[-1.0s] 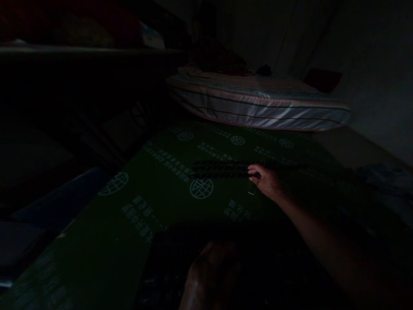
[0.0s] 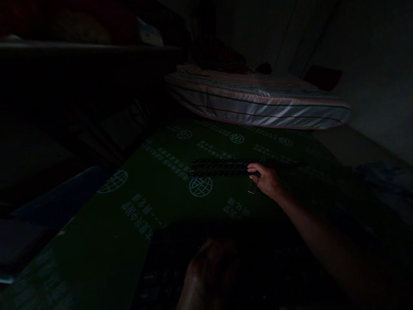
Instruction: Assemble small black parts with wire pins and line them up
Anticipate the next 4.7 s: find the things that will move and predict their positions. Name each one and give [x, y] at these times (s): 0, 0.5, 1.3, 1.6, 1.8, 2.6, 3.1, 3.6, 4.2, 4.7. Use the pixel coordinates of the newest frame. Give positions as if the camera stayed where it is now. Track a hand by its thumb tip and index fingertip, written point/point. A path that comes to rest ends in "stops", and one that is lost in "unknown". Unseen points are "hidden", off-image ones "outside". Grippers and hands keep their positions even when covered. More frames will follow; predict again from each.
wire keycap puller with black handle: [256, 174] [256, 173] [256, 174] [256, 174] [256, 173] [259, 172] [292, 190] [303, 244] [282, 255] [272, 253]
left hand: [233, 261]/[240, 251] [234, 261]/[239, 250] [233, 261]/[238, 251] [233, 260]/[239, 251] [233, 260]/[238, 252] [234, 261]/[238, 253] [234, 259]/[239, 251] [233, 252]/[237, 245] [234, 255]/[238, 242] [235, 255]/[239, 243]
right hand: [252, 176]/[246, 168] [252, 176]/[247, 168] [252, 176]/[247, 168] [252, 176]/[247, 168] [252, 176]/[247, 168] [252, 171]/[250, 166] [282, 179]/[271, 172] [279, 243]/[277, 237] [260, 258]/[259, 252] [253, 255]/[251, 253]

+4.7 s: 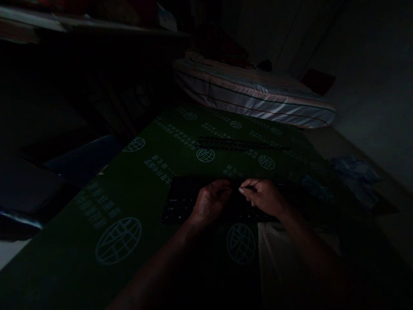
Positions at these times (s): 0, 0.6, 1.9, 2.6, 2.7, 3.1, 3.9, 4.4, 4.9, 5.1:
wire keycap puller with black handle: [253, 189] [250, 189] [258, 187] [263, 188] [261, 188] [252, 197] [259, 166] [256, 158] [254, 154] [253, 154]
small black keycap: hidden hidden [251, 180] [240, 183] [241, 183] [242, 178] [252, 156] [249, 150] [247, 146] [247, 146]
left hand: [229, 192]/[231, 186] [228, 193]/[232, 187] [239, 193]/[243, 192] [238, 193]/[237, 190] [238, 193]/[237, 190] [238, 190]/[237, 187] [235, 189]/[235, 185] [234, 192]/[237, 188] stops
right hand: [241, 190]/[239, 192] [239, 188]/[242, 189] [245, 186]/[250, 190] [255, 180]/[249, 175] [253, 183]/[246, 179] [242, 193]/[235, 186] [250, 168]/[247, 164] [250, 159]/[247, 155] [248, 155]/[245, 151] [248, 154]/[245, 150]

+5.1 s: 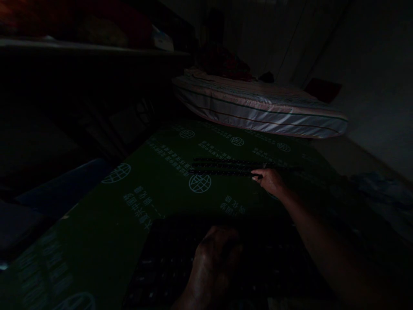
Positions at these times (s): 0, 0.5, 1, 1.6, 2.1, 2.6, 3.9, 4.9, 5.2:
wire keycap puller with black handle: [261, 177] [260, 176] [261, 176] [261, 177] [261, 176] hidden [271, 242] [266, 240] [269, 243]
left hand: [236, 246]/[240, 241] [235, 246]/[240, 240] [236, 246]/[240, 242] [236, 246]/[241, 241] [236, 246]/[241, 241] [236, 245]/[242, 241] [237, 242]/[243, 237] [245, 253]/[250, 248] [249, 251]/[256, 247]

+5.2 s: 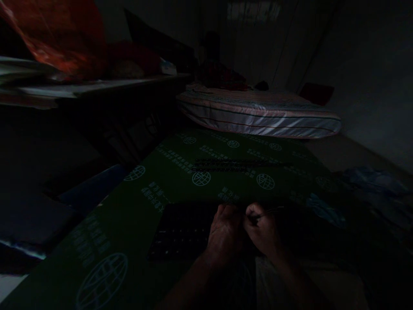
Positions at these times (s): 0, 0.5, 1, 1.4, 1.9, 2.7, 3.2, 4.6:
wire keycap puller with black handle: [255, 218] [258, 217] [262, 216] [267, 215] [256, 224] [253, 221] [260, 197] [257, 172]
small black keycap: hidden hidden [240, 215] [238, 214] [239, 214] [237, 215] [246, 193] [250, 170]
left hand: [239, 225]/[245, 223] [242, 222]/[246, 220] [237, 221]/[243, 220] [235, 220]/[236, 211] [237, 219]/[236, 214] [234, 218]/[235, 215] [233, 218]/[233, 211] [235, 222]/[239, 218]
right hand: [245, 218]/[246, 219] [248, 216]/[249, 216] [246, 214]/[246, 218] [252, 208]/[246, 205] [245, 219]/[237, 213] [240, 221]/[232, 212] [249, 197]/[243, 192] [251, 173]/[249, 169]

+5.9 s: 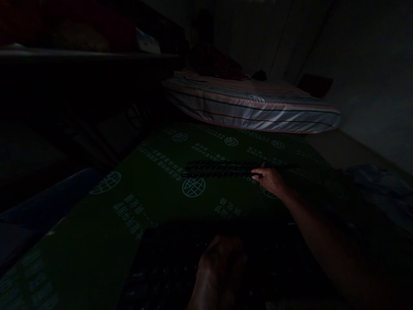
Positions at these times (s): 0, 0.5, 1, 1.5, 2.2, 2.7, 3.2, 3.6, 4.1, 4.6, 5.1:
wire keycap puller with black handle: [261, 177] [261, 176] [261, 176] [293, 189] [286, 243] [271, 244] [268, 239] [273, 242] [274, 242] [283, 242] [293, 243]
left hand: [240, 254]/[244, 248] [240, 255]/[244, 248] [240, 254]/[245, 248] [241, 252]/[244, 245] [240, 248]/[246, 246] [240, 248]/[245, 240] [240, 251]/[247, 245] [252, 251]/[259, 246] [251, 247]/[259, 245] [253, 245]/[259, 248] [249, 243]/[251, 236]
right hand: [254, 177]/[250, 172] [254, 177]/[250, 172] [254, 176]/[251, 171] [279, 185]/[273, 185] [265, 242]/[265, 241] [256, 244]/[257, 249] [256, 240]/[257, 239] [260, 242]/[259, 241] [261, 242]/[262, 243] [264, 241]/[264, 244] [274, 236]/[263, 223]

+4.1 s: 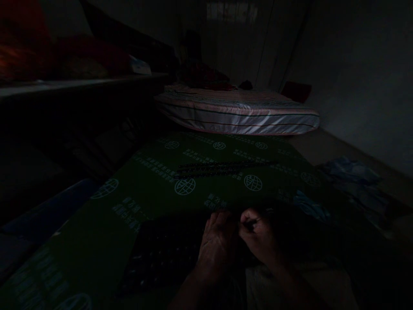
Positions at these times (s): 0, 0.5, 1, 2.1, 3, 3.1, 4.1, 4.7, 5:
wire keycap puller with black handle: [251, 225] [255, 222] [262, 221] [245, 232] [250, 175] stops
small black keycap: hidden [235, 224] [233, 221] [229, 223] [243, 174] stops
left hand: [233, 231]/[240, 229] [233, 228]/[238, 230] [230, 226]/[232, 221] [230, 227]/[226, 225] [227, 229]/[230, 226] [227, 229]/[231, 226] stops
right hand: [241, 226]/[241, 227] [240, 223]/[242, 226] [248, 217]/[241, 209] [233, 231]/[224, 226] [245, 177]/[241, 174] stops

